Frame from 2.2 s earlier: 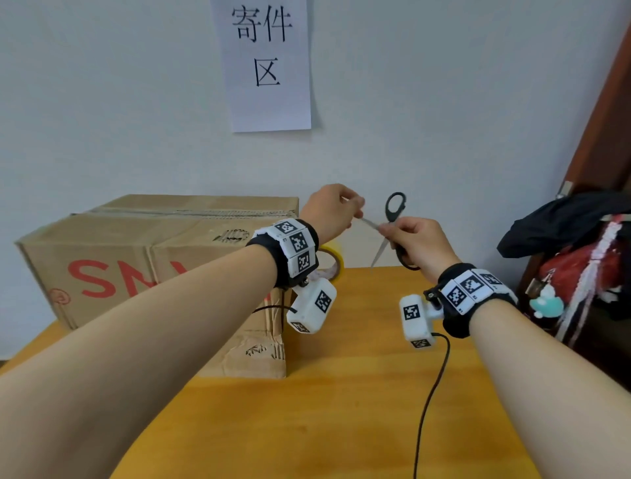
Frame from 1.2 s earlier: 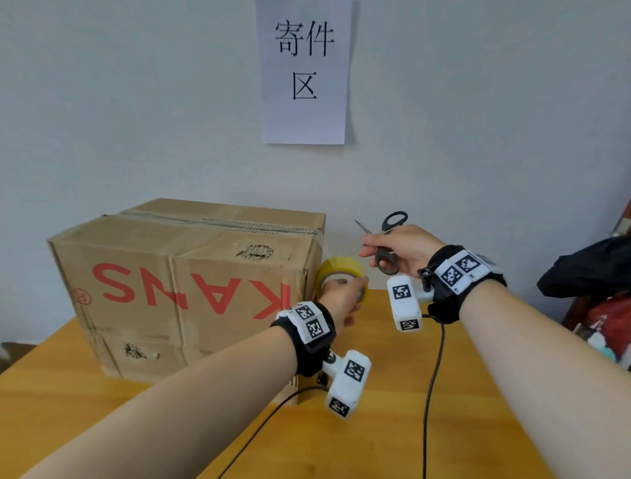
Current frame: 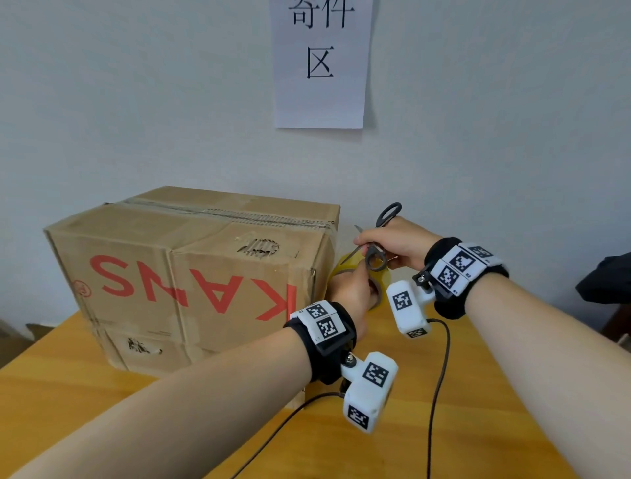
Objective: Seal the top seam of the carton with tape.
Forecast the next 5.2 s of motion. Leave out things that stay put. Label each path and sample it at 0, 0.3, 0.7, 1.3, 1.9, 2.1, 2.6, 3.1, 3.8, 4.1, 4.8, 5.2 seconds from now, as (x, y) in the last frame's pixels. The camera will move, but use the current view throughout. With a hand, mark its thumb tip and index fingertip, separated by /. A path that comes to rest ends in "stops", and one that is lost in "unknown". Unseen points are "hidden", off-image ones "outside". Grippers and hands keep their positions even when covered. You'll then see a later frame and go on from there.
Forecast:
yellow tape roll: (359, 274) (359, 268) (358, 268) (358, 268) (374, 292) (376, 309) (395, 348) (409, 362) stops
black-handled scissors: (372, 237) (369, 236) (370, 235) (378, 222) (419, 251) (445, 294) (469, 370) (457, 391) stops
left hand: (373, 253)/(375, 277) (367, 265)/(369, 278) (368, 273)/(372, 275) (379, 262)/(376, 280) (389, 280)/(384, 290) (398, 305)/(386, 312) (428, 335)/(408, 339) (441, 320)/(441, 321) (313, 219)/(309, 230) (309, 223)/(305, 234) (308, 225)/(312, 235) (303, 227)/(316, 229)
right hand: (354, 243)/(361, 254) (350, 242)/(357, 247) (355, 238)/(361, 243) (372, 223)/(375, 227) (407, 248)/(411, 257) (429, 288)/(443, 308) (454, 366)/(469, 389) (455, 330)/(457, 340) (349, 225)/(338, 260) (345, 233)/(333, 255) (333, 251)/(342, 275) (334, 214)/(327, 232)

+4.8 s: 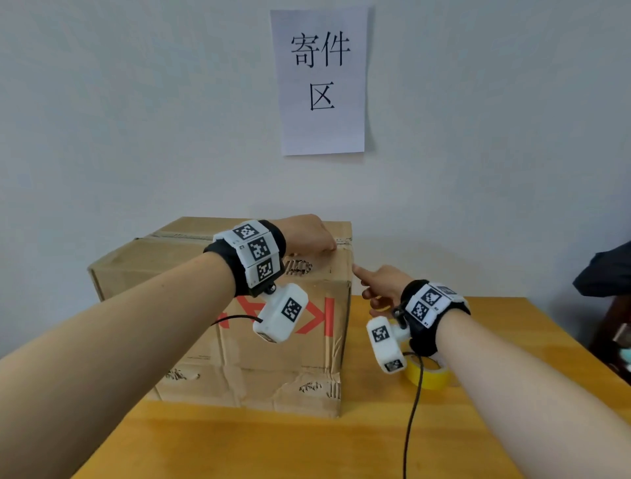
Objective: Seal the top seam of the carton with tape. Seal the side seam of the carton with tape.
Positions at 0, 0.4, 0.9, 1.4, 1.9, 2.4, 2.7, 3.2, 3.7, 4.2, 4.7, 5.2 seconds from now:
brown cardboard carton: (242, 318) (242, 318) (242, 318) (232, 319) (237, 318) (242, 331) (238, 357) (267, 358) (346, 358) (368, 321) (323, 319) (323, 319)
yellow tape roll: (428, 372) (428, 372) (428, 372) (428, 372) (428, 372) (428, 372) (428, 372) (428, 372) (428, 372) (428, 372) (428, 372) (423, 360)
left hand: (332, 245)/(335, 253) (327, 247)/(337, 248) (290, 251)/(315, 243) (159, 250)/(147, 254) (153, 247)/(131, 261) (146, 258)/(124, 263) (131, 285)/(118, 307) (242, 302)/(248, 317) (364, 305)/(360, 334) (451, 344)/(450, 358) (428, 355)/(422, 364) (423, 364)/(426, 360)
right hand: (351, 266)/(361, 288) (351, 232)/(346, 250) (341, 231)/(361, 240) (305, 256)/(325, 253) (324, 253)/(333, 267) (296, 255)/(328, 256) (234, 256)/(251, 256) (218, 324)/(228, 289) (389, 302)/(371, 275) (457, 289)/(421, 305) (414, 295)/(393, 301) (415, 370)/(414, 364)

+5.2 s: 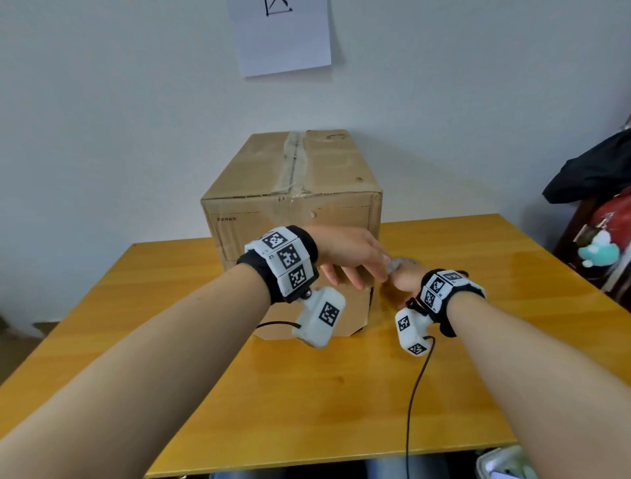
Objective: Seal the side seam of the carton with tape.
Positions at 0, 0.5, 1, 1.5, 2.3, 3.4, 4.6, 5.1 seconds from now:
yellow tape roll: (398, 275) (398, 164) (291, 117) (280, 134) (293, 127) (284, 122) (286, 129) (285, 134)
left hand: (389, 265)/(394, 264) (376, 155)/(393, 167) (273, 92)/(274, 107) (280, 100)/(284, 121) (272, 115)/(283, 119) (257, 101)/(277, 129) (262, 110)/(273, 125) (275, 114)/(280, 118)
right hand: (390, 282)/(390, 279) (407, 153)/(409, 159) (290, 90)/(288, 125) (283, 116)/(285, 139) (283, 120)/(308, 113) (303, 102)/(298, 121) (301, 147)/(292, 111) (293, 123)/(288, 123)

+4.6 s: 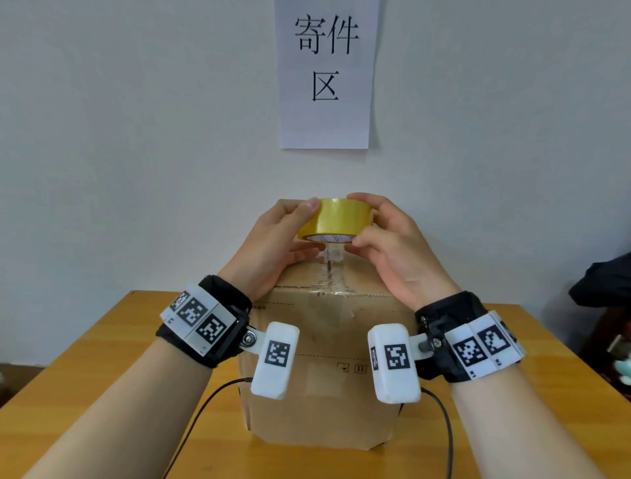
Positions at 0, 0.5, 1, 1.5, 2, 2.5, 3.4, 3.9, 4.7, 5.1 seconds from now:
yellow tape roll: (335, 219) (334, 225) (333, 228) stops
left hand: (314, 198)/(318, 209) (331, 207)/(328, 205) (332, 207)/(319, 198) (333, 212)/(318, 195) (341, 217)/(320, 190) (339, 215)/(319, 190) stops
right hand: (351, 240)/(344, 202) (345, 215)/(338, 213) (347, 216)/(333, 227) (351, 223)/(341, 222) (358, 236)/(344, 246) (353, 231)/(336, 230) (357, 237)/(350, 236) (358, 236)/(346, 230) (363, 249)/(361, 240) (348, 234)/(338, 232)

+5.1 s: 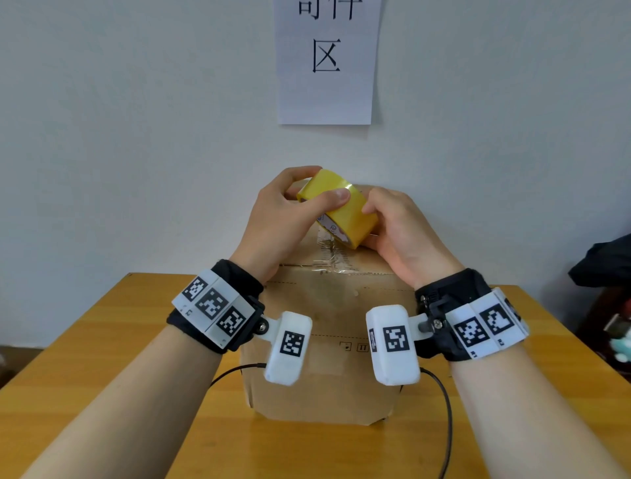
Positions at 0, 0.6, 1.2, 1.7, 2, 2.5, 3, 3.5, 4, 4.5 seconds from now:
yellow tape roll: (338, 207) (338, 207) (334, 205) (322, 195) (348, 201) (345, 210) (340, 216) stops
left hand: (344, 186)/(326, 165) (345, 187)/(326, 167) (333, 173)/(322, 164) (290, 159)/(312, 176) (305, 180)/(312, 175) (316, 188)/(317, 182) (317, 183)/(315, 188) (317, 184)/(317, 182) (318, 185)/(317, 181) (311, 185)/(314, 186)
right hand: (354, 209)/(342, 208) (357, 216)/(351, 211) (352, 190)/(341, 194) (335, 219)/(333, 195) (349, 205)/(349, 186) (342, 208)/(342, 191) (338, 215)/(336, 194) stops

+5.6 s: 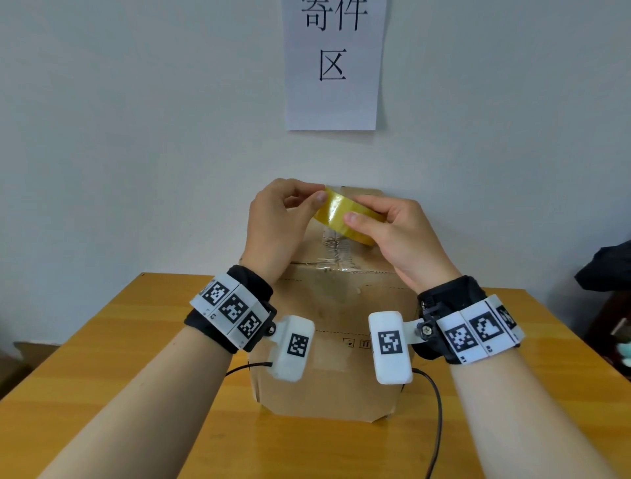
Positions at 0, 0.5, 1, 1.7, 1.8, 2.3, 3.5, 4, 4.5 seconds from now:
left hand: (323, 189)/(327, 185) (321, 193)/(324, 198) (322, 199)/(323, 206) (330, 197)/(332, 193) (330, 200)/(333, 200) (328, 205)/(329, 209) (327, 199)/(330, 198) (333, 210)/(329, 215) (331, 215)/(317, 199)
right hand: (345, 213)/(341, 196) (345, 217)/(338, 202) (347, 217)/(341, 211) (355, 211)/(347, 207) (355, 213)/(348, 212) (354, 213)/(348, 210) (354, 214)/(349, 212) stops

